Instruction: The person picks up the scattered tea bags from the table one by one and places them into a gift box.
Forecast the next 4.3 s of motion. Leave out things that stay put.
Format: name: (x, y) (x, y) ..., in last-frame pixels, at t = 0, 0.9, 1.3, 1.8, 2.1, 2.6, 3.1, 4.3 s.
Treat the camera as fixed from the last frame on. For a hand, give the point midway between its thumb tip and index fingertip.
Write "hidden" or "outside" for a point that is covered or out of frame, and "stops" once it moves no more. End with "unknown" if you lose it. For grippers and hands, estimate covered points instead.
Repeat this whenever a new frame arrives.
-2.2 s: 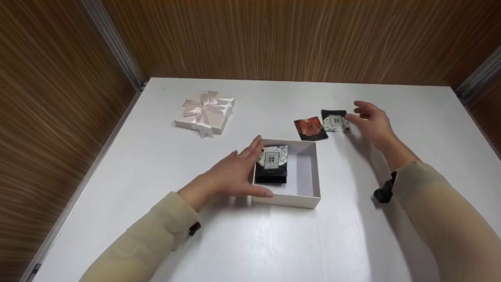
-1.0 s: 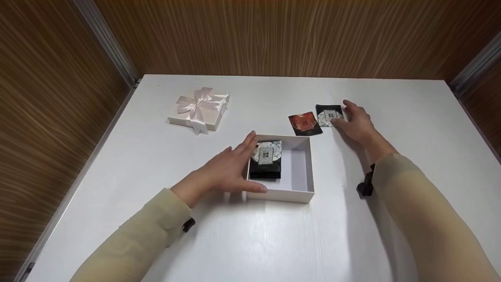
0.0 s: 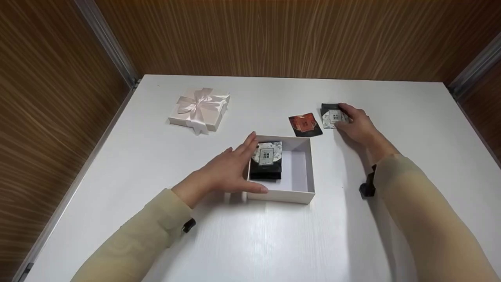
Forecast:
black and white floral tea bag: (334, 116) (336, 124) (342, 121) (318, 126) (300, 139) (287, 150) (281, 153) (265, 158)
right hand: (342, 111) (347, 116) (356, 116) (332, 121) (313, 133) (299, 143) (293, 147) (276, 153)

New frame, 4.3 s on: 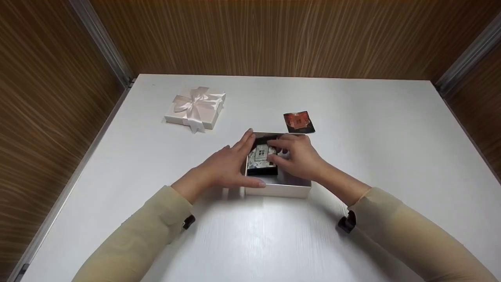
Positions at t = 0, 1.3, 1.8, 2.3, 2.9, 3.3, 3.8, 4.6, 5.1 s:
red and black tea bag: (299, 122) (299, 122) (299, 122) (298, 119) (296, 119) (297, 119) (299, 119) (311, 114) (308, 117)
right hand: (272, 149) (306, 103) (309, 111) (308, 114) (307, 115) (307, 116) (308, 116) (320, 108) (314, 111)

